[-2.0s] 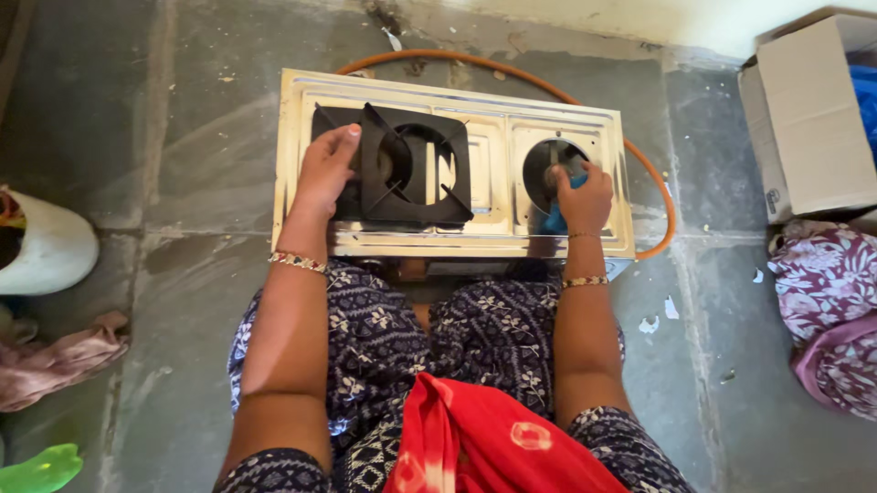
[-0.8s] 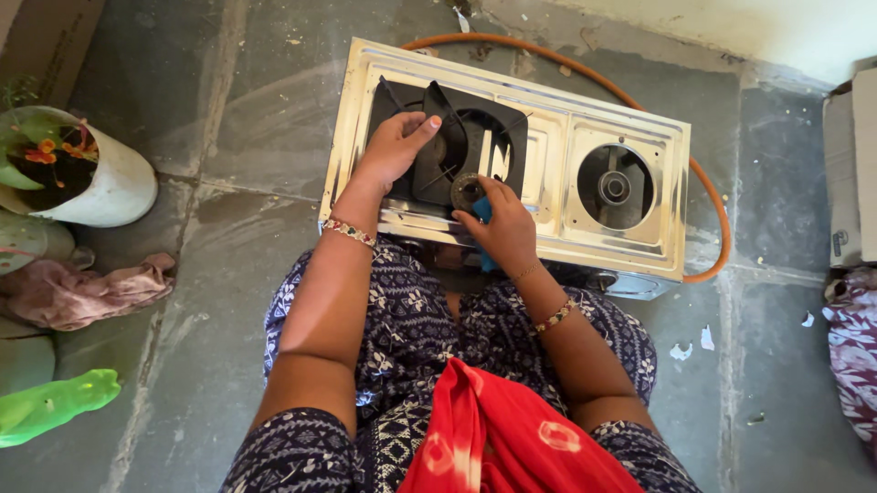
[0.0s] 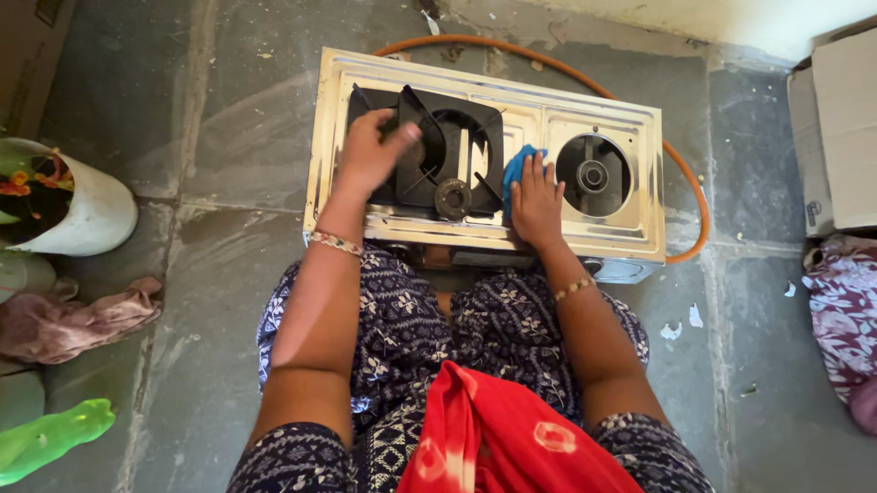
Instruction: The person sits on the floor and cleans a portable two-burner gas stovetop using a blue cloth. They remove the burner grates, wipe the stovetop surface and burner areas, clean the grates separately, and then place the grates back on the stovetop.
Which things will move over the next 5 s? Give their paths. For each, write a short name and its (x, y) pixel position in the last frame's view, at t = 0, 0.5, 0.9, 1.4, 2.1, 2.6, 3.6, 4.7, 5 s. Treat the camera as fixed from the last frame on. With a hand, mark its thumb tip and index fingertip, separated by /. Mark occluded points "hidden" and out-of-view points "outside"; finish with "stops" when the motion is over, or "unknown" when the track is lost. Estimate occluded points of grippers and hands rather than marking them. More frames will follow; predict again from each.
blue cloth: (518, 168) (522, 157) (523, 158) (522, 122) (470, 81) (638, 118) (553, 194) (633, 205) (604, 148)
left hand: (419, 127)/(390, 105) (451, 228)/(461, 186) (449, 230)/(456, 190) (458, 232)/(461, 190) (459, 225)/(471, 177) (454, 228)/(465, 178) (455, 220)/(463, 174) (465, 214)/(462, 168) (466, 216)/(464, 168)
right hand: (515, 187)/(529, 159) (518, 177)/(532, 149) (517, 175)/(532, 147) (520, 135)/(527, 108) (476, 89)/(458, 70) (644, 132)/(632, 110) (520, 216)/(542, 188) (637, 225)/(626, 210) (620, 171)/(604, 157)

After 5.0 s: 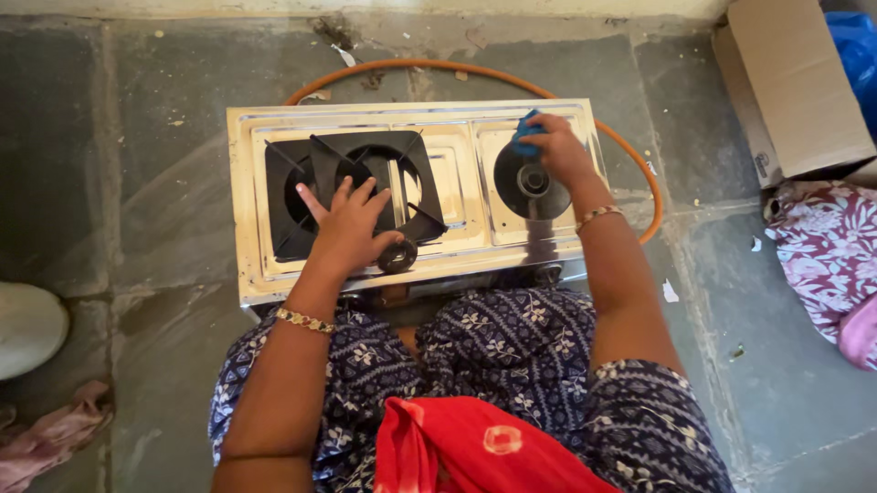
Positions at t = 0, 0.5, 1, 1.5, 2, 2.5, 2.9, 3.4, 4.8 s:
blue cloth: (528, 134) (538, 207) (528, 170) (527, 169) (526, 168) (537, 171) (509, 188) (524, 187) (443, 189)
small round metal burner cap: (396, 255) (396, 255) (396, 255) (396, 255) (396, 255) (396, 255) (396, 255) (388, 253) (402, 196)
left hand: (401, 239)/(387, 192) (400, 232)/(384, 186) (401, 233)/(384, 186) (398, 234)/(381, 186) (401, 231)/(385, 186) (401, 233)/(384, 186) (402, 236)/(386, 189) (395, 241)/(391, 199) (389, 199)/(406, 177)
right hand: (548, 153)/(529, 144) (552, 220)/(538, 206) (547, 195)/(528, 169) (530, 157)/(518, 139) (545, 180)/(525, 166) (544, 179)/(544, 171) (522, 182)/(526, 182) (540, 194)/(523, 180) (459, 202)/(454, 184)

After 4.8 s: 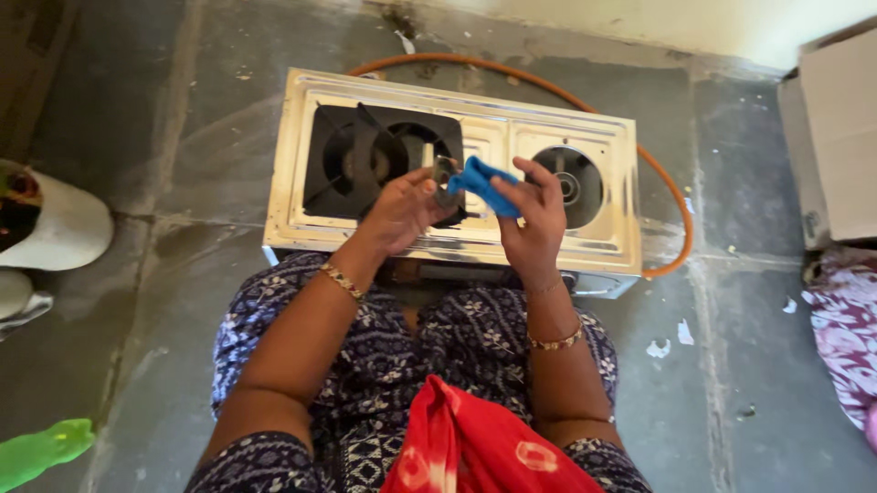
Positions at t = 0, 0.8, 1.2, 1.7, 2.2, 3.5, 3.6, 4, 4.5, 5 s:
blue cloth: (484, 185) (464, 205) (489, 213) (474, 229) (465, 232) (472, 193) (494, 189) (486, 204) (506, 195) (505, 218)
small round metal burner cap: (444, 181) (447, 193) (453, 205) (451, 200) (450, 201) hidden hidden hidden (491, 222) (484, 207)
left hand: (430, 184)/(450, 169) (444, 204)/(458, 178) (452, 220)/(467, 184) (444, 215)/(463, 190) (437, 205)/(461, 195) (411, 197)/(493, 204) (419, 200)/(497, 206) (422, 200)/(494, 209) (479, 226)/(497, 211) (473, 208)/(490, 194)
right hand: (496, 201)/(496, 182) (478, 225)/(462, 195) (497, 203)/(494, 185) (469, 236)/(464, 217) (472, 241)/(456, 219) (455, 208)/(456, 179) (481, 195)/(479, 173) (470, 208)/(478, 187) (524, 179)/(511, 171) (476, 233)/(491, 183)

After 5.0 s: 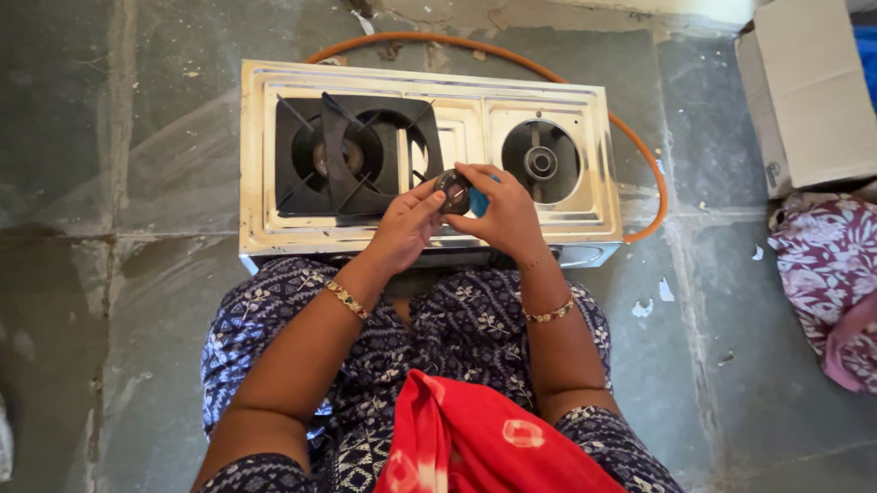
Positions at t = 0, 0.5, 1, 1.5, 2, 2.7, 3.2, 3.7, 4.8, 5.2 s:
blue cloth: (477, 200) (581, 175) (557, 170) (547, 168) (579, 152) (465, 178) (527, 147) (483, 155) (391, 239) (396, 226)
black square burner grate: (382, 155) (382, 155) (382, 155) (383, 156) (384, 155) (442, 200) (446, 169) (454, 175) (462, 182) (460, 168)
small round metal burner cap: (454, 192) (572, 167) (547, 162) (535, 160) (529, 164) stops
left hand: (442, 193)/(459, 176) (247, 128)/(251, 118) (278, 122)/(284, 118) (331, 131)/(303, 124) (351, 148)/(338, 130) (441, 207)/(434, 196) (404, 175)/(407, 181) (366, 184)/(413, 166) (402, 167)/(413, 160) (383, 156)/(398, 156)
right hand: (449, 218)/(458, 165) (554, 174)/(582, 157) (531, 177)/(554, 151) (523, 179)/(550, 150) (567, 152)/(577, 143) (492, 201)/(461, 149) (543, 157)/(544, 116) (484, 165)/(478, 146) (409, 252)/(381, 227) (427, 250)/(406, 251)

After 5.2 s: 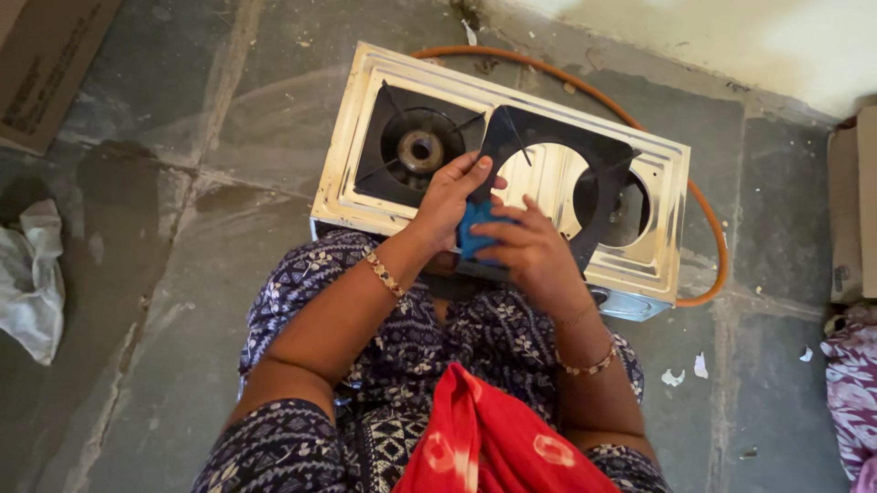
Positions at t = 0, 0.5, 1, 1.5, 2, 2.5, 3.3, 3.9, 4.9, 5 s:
blue cloth: (480, 230) (469, 221) (608, 202) (569, 194) (567, 199) (537, 231) (578, 203) (572, 202) (563, 200) (539, 208)
black square burner grate: (551, 192) (508, 148) (478, 134) (520, 179) (497, 149) (474, 180) (525, 261) (512, 231) (497, 166) (499, 168)
left hand: (482, 161)/(494, 165) (435, 140)/(449, 150) (412, 125)/(427, 136) (460, 157)/(473, 155) (433, 139)/(446, 128) (399, 114)/(447, 123) (490, 202)/(514, 229) (465, 190)/(498, 203) (438, 198)/(463, 141) (438, 198)/(468, 147)
right hand: (503, 261)/(483, 256) (486, 253)/(461, 246) (606, 231)/(590, 210) (565, 218)/(563, 198) (561, 210)/(576, 204) (556, 240)/(542, 227) (581, 213)/(577, 191) (566, 196)/(567, 194) (571, 186)/(554, 201) (555, 188)/(541, 201)

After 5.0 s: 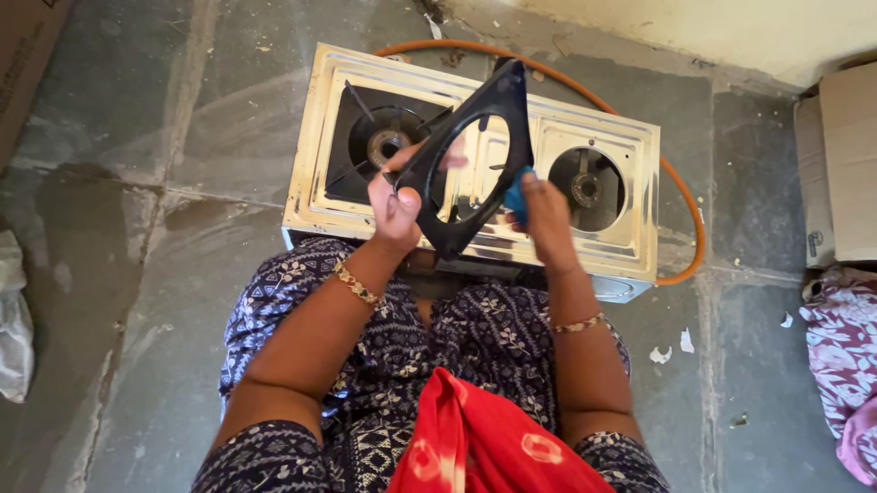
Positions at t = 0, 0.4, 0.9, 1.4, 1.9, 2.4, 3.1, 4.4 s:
blue cloth: (518, 197) (470, 237) (447, 227) (470, 215) (539, 174) (497, 219) (640, 200) (600, 240)
black square burner grate: (469, 162) (436, 148) (497, 195) (519, 239) (494, 215) (469, 184) (491, 205) (609, 181)
left hand: (408, 197)/(438, 142) (375, 172)/(406, 128) (425, 162)/(482, 160) (460, 180)/(507, 197) (418, 164)/(477, 164) (396, 164)/(444, 145) (403, 156)/(438, 157) (415, 134)/(426, 133)
right hand: (533, 176)/(520, 190) (468, 231)/(474, 235) (447, 247)/(445, 219) (484, 246)/(463, 231) (545, 191)/(540, 166) (495, 227)/(510, 222) (661, 201)/(657, 180) (618, 208)/(623, 214)

